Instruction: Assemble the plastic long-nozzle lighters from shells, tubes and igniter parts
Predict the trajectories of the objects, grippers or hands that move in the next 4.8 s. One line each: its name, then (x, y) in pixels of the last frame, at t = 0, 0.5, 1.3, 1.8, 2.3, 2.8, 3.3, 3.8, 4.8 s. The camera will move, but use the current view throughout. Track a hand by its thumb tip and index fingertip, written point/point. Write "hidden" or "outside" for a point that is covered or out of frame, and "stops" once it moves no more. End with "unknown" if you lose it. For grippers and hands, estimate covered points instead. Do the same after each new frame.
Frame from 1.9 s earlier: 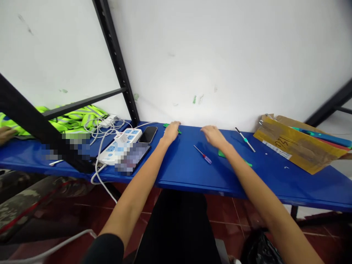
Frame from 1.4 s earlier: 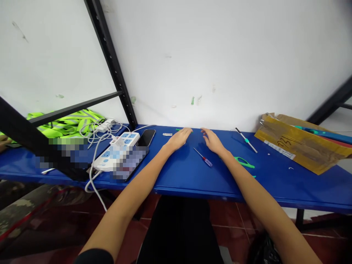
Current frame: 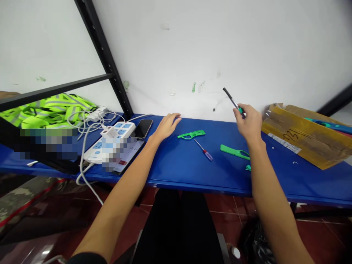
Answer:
metal nozzle tube with teal collar and igniter wires: (239, 109) (199, 121) (201, 119) (214, 114) (217, 116) (212, 117) stops
left hand: (180, 119)/(181, 117) (195, 124)/(202, 119) (190, 123)/(189, 112) (194, 122)/(196, 119) (194, 121)/(195, 119) (199, 123)/(199, 127) (199, 123)/(196, 130) (199, 123)/(199, 125) (201, 130)/(198, 134)
right hand: (234, 110)/(234, 107) (203, 119)/(200, 114) (202, 122)/(199, 118) (212, 114)/(212, 116) (211, 113)/(211, 119) (206, 116)/(204, 123) (208, 114)/(206, 122) (208, 116)/(209, 118) (211, 118)/(210, 112)

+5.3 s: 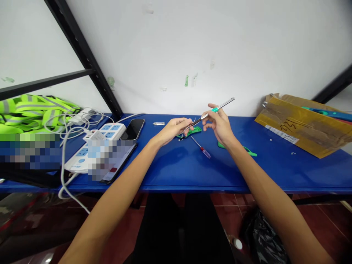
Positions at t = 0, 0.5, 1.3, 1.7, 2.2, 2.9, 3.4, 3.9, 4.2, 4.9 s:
metal nozzle tube with teal collar and igniter wires: (213, 111) (210, 112) (209, 112) (210, 114) (209, 116) (209, 117) (208, 117) (211, 115) (212, 115) (206, 118)
left hand: (194, 121)/(193, 128) (195, 127)/(194, 131) (194, 127)/(191, 124) (191, 124)/(191, 122) (192, 124)/(194, 120) (194, 123)/(195, 119) (195, 125)/(195, 123) (197, 123)/(196, 122) (195, 122)/(196, 122) (195, 127)/(197, 126)
right hand: (206, 111)/(208, 106) (202, 112)/(204, 108) (200, 112)/(202, 114) (202, 111)/(204, 117) (198, 113)/(202, 124) (198, 115)/(200, 123) (197, 116)/(203, 125) (202, 111)/(203, 122) (202, 111)/(202, 122) (196, 118)/(203, 128)

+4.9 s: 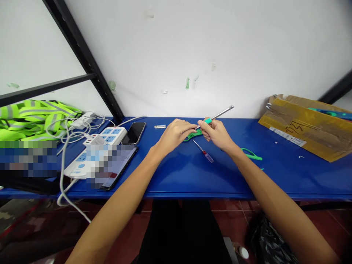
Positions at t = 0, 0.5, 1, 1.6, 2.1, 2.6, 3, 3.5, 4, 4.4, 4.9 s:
green lighter shell half: (193, 135) (193, 135) (191, 137) (190, 142) stops
metal nozzle tube with teal collar and igniter wires: (208, 121) (207, 120) (209, 118) (187, 137) (183, 139) (173, 140) (181, 137) stops
left hand: (197, 130)/(199, 129) (195, 125)/(187, 128) (189, 144)/(187, 137) (184, 132)/(184, 132) (181, 141)/(183, 141) (176, 143)/(177, 139) (187, 139)/(187, 137) (185, 137)/(191, 135) (186, 137)/(189, 134) (187, 138)/(188, 133) (188, 139)/(187, 135)
right hand: (198, 120)/(205, 132) (193, 124)/(190, 128) (204, 120)/(204, 124) (194, 135)/(190, 136) (189, 138)/(185, 139) (190, 137)/(190, 139) (187, 139)/(188, 136) (194, 136)/(192, 134) (194, 135)/(193, 135) (192, 137)/(189, 136) (192, 135)/(192, 138)

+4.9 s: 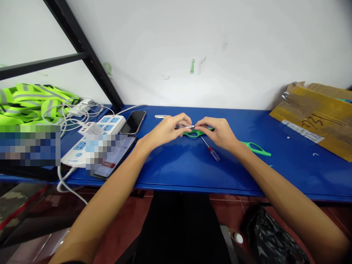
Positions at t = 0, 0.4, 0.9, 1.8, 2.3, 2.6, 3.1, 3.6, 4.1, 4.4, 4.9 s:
green lighter shell half: (194, 134) (194, 134) (194, 134) (194, 134) (194, 134) (199, 126) (195, 122) (198, 126) (192, 127) (187, 134) (181, 134)
metal nozzle tube with teal collar and igniter wires: (184, 127) (184, 125) (185, 127) (184, 131) (184, 129) (185, 133) (174, 131) (174, 134) (167, 133) (160, 141) (154, 147)
small screwdriver with purple and red handle: (210, 149) (210, 149) (210, 149) (210, 149) (210, 149) (210, 149) (210, 149) (210, 149) (209, 149) (209, 149) (201, 149)
left hand: (191, 130)/(190, 126) (191, 128)/(190, 124) (193, 130)/(193, 126) (186, 131)/(189, 131) (185, 130)/(189, 131) (187, 132)/(191, 132) (186, 132)/(191, 134) (187, 134)/(192, 133) (179, 132)/(182, 130) (170, 140)/(176, 137) (170, 144)/(171, 143)
right hand: (196, 127)/(195, 130) (194, 126)/(194, 127) (195, 127)/(194, 129) (196, 132)/(195, 131) (202, 132)/(201, 132) (203, 131)/(204, 132) (201, 132)/(201, 133) (201, 134)/(201, 134) (194, 132)/(194, 132) (191, 136)/(188, 137) (189, 141)/(189, 144)

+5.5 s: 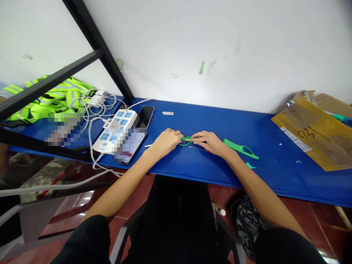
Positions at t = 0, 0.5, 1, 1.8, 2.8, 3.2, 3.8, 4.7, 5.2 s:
small teal trigger piece: (250, 166) (250, 166) (250, 166) (250, 166) (250, 166) (250, 166) (250, 166) (250, 166) (241, 157)
left hand: (181, 140)/(181, 141) (179, 139)/(178, 142) (181, 139)/(181, 136) (180, 138)/(182, 138) (173, 138)/(175, 139) (174, 139)/(175, 140) (173, 143)/(176, 140) (174, 144)/(178, 143) (177, 144)/(179, 144)
right hand: (193, 142)/(188, 144) (193, 141)/(188, 143) (191, 141)/(189, 143) (192, 141)/(185, 141) (192, 141)/(185, 141) (192, 140)/(186, 141) (191, 140)/(186, 141) (237, 149)/(234, 143) (236, 157)/(232, 149)

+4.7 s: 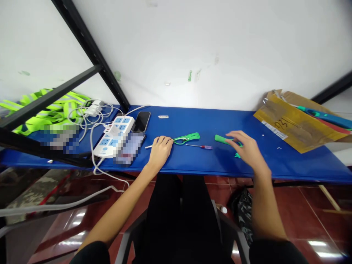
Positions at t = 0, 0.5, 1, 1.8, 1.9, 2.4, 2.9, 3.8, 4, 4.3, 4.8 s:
small teal trigger piece: (238, 155) (230, 147) (174, 141) (179, 135) (181, 137) (176, 137) (180, 140) (183, 139) stops
left hand: (171, 143)/(175, 142) (174, 143)/(175, 143) (178, 144)/(176, 139) (175, 136)/(176, 135) (177, 137)/(178, 137) (173, 138)/(175, 138) (177, 140)/(178, 140) (180, 138)/(179, 139) stops
right hand: (226, 140)/(224, 137) (226, 147)/(222, 142) (174, 137)/(179, 140) (186, 135)/(184, 137) (186, 136)/(184, 138) (185, 137)/(186, 139) (184, 135)/(184, 137) (185, 136)/(185, 138) (186, 141)/(185, 138) (186, 141)/(185, 138) (187, 140)/(188, 140)

